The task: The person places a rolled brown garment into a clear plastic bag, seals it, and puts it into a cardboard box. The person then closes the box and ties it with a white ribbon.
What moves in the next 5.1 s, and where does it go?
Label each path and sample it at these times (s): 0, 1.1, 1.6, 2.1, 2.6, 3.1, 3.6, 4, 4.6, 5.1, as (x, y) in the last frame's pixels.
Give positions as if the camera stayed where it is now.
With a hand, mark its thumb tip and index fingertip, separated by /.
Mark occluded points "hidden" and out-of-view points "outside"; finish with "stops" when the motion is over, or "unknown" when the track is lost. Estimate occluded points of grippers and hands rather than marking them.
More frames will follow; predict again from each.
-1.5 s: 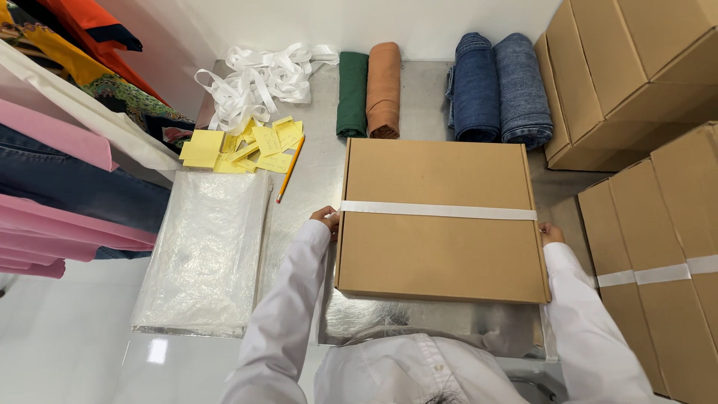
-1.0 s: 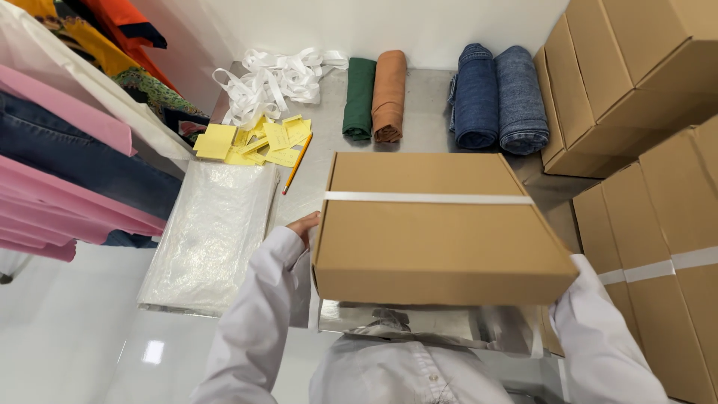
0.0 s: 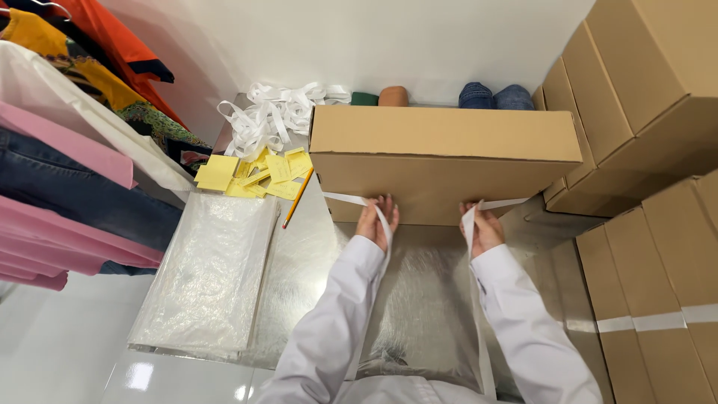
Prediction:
cardboard box: (438, 165) (441, 149) stops
white ribbon: (379, 215) (438, 201) (437, 199) (437, 196) (443, 192) (444, 193) (448, 195) (442, 189) (436, 184) (447, 182)
left hand: (370, 201)/(375, 201) (434, 192)/(440, 197) (437, 194)/(441, 201) (441, 189)/(446, 192) (446, 180)/(450, 182) (448, 180)/(452, 185) (449, 183)/(453, 188) (444, 173)/(450, 177) (440, 165)/(443, 168) (448, 165)/(442, 171)
right hand: (475, 204)/(473, 203) (445, 187)/(444, 188) (448, 189)/(446, 188) (454, 186)/(452, 185) (458, 178)/(457, 179) (457, 183)/(455, 182) (460, 185)/(458, 185) (463, 193)/(469, 191) (423, 231)/(435, 220) (487, 280)/(487, 276)

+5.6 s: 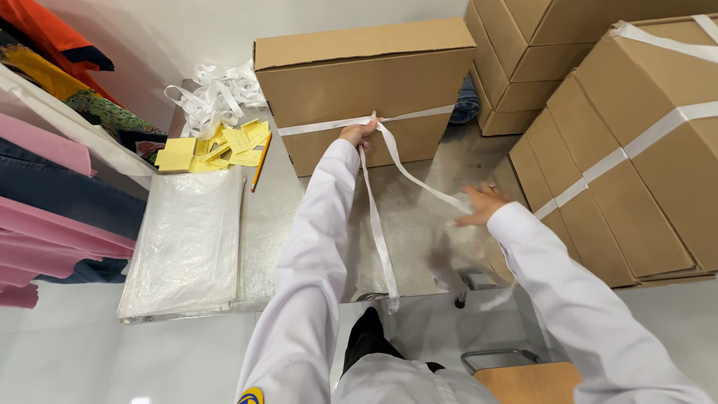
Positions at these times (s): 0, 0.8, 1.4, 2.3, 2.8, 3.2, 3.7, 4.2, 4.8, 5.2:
white ribbon: (379, 128) (377, 132) (376, 139) (374, 135) (373, 137) (372, 134) (371, 136) (370, 135) (370, 140) (370, 141)
left hand: (383, 116)/(374, 127) (378, 122)/(372, 134) (377, 131)/(373, 141) (372, 125)/(366, 135) (373, 129)/(368, 140) (370, 128)/(365, 139) (371, 128)/(365, 138) (370, 127)/(365, 137) (365, 135)/(362, 146) (358, 167)/(359, 153)
right hand: (452, 224)/(462, 196) (401, 148)/(404, 130) (373, 163)/(388, 138) (412, 171)/(396, 178) (373, 152)/(382, 133) (385, 142)/(388, 131) (378, 146)/(375, 140) (371, 137)/(371, 139) (375, 137)/(376, 138) (379, 136)/(380, 138)

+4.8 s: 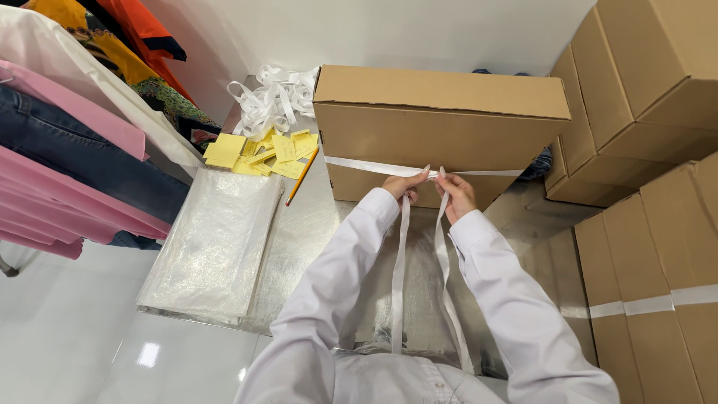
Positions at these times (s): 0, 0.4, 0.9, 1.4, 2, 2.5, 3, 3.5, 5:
cardboard box: (433, 135) (433, 135) (433, 135) (433, 135) (433, 135) (433, 135) (459, 139) (461, 150) (442, 312)
white ribbon: (432, 175) (432, 176) (431, 172) (431, 176) (428, 179) (434, 178) (435, 178) (444, 190) (359, 262)
left hand: (430, 171)/(422, 179) (413, 201)/(416, 186) (426, 170)/(429, 178) (427, 162)/(435, 163) (449, 104)/(456, 110) (460, 63)/(467, 66) (466, 103)/(479, 68) (468, 164)/(474, 98) (345, 313)/(376, 259)
right hand: (438, 173)/(439, 174) (443, 173)/(443, 174) (445, 172)/(445, 174) (423, 184)/(425, 182) (409, 191)/(412, 188) (421, 201)/(428, 198) (422, 213)/(425, 208) (427, 221)/(429, 215) (501, 199)/(490, 204)

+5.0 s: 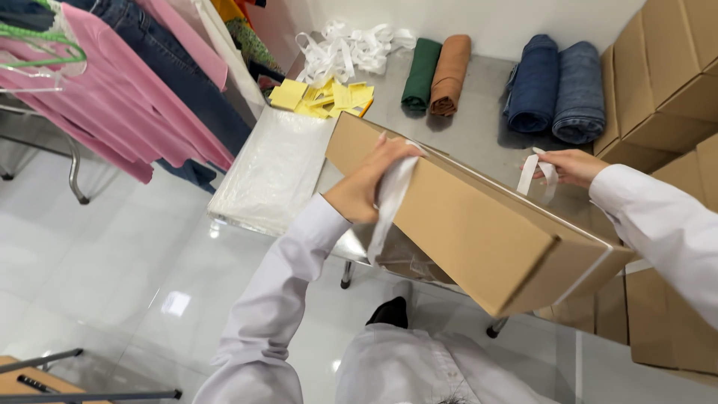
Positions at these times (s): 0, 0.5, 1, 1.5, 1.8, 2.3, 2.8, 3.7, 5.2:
cardboard box: (471, 213) (452, 221) (445, 213) (431, 204) stops
white ribbon: (395, 191) (470, 188) (447, 189) (436, 194) (431, 196) (443, 200) (441, 200) (429, 201) (433, 205)
left hand: (384, 209)/(420, 156) (414, 239)/(433, 213) (404, 256)/(425, 240) (413, 225)/(431, 213) (422, 203)/(439, 191) (444, 169)/(452, 180) (463, 145)/(459, 131) (428, 196)/(422, 193) (445, 209)/(445, 205)
right hand: (536, 155)/(524, 163) (497, 139)/(505, 136) (485, 155)/(492, 154) (488, 175)/(498, 176) (474, 170)/(481, 167) (450, 207)/(454, 204) (432, 203)/(434, 200) (421, 208)/(426, 203) (426, 216)/(429, 206)

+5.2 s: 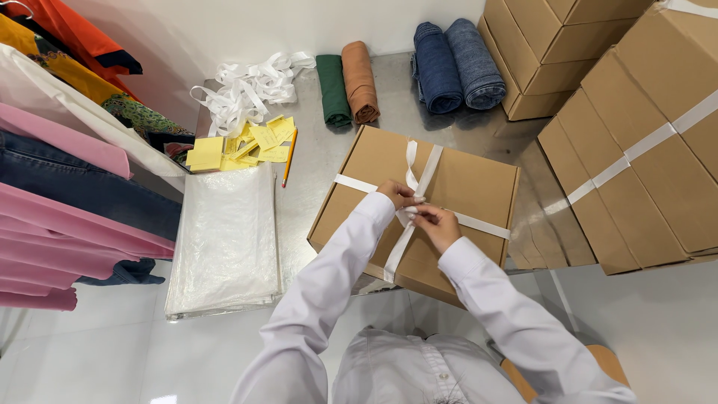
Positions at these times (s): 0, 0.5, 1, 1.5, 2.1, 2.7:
left hand: (422, 203)/(420, 198) (421, 196)/(422, 190) (421, 196)/(421, 190) (414, 194)/(417, 191) (416, 195)/(415, 194) (389, 187)/(385, 184)
right hand: (410, 216)/(409, 206) (421, 210)/(422, 190) (401, 220)/(408, 189) (442, 198)/(437, 191) (448, 203)/(448, 200) (459, 218)/(463, 216)

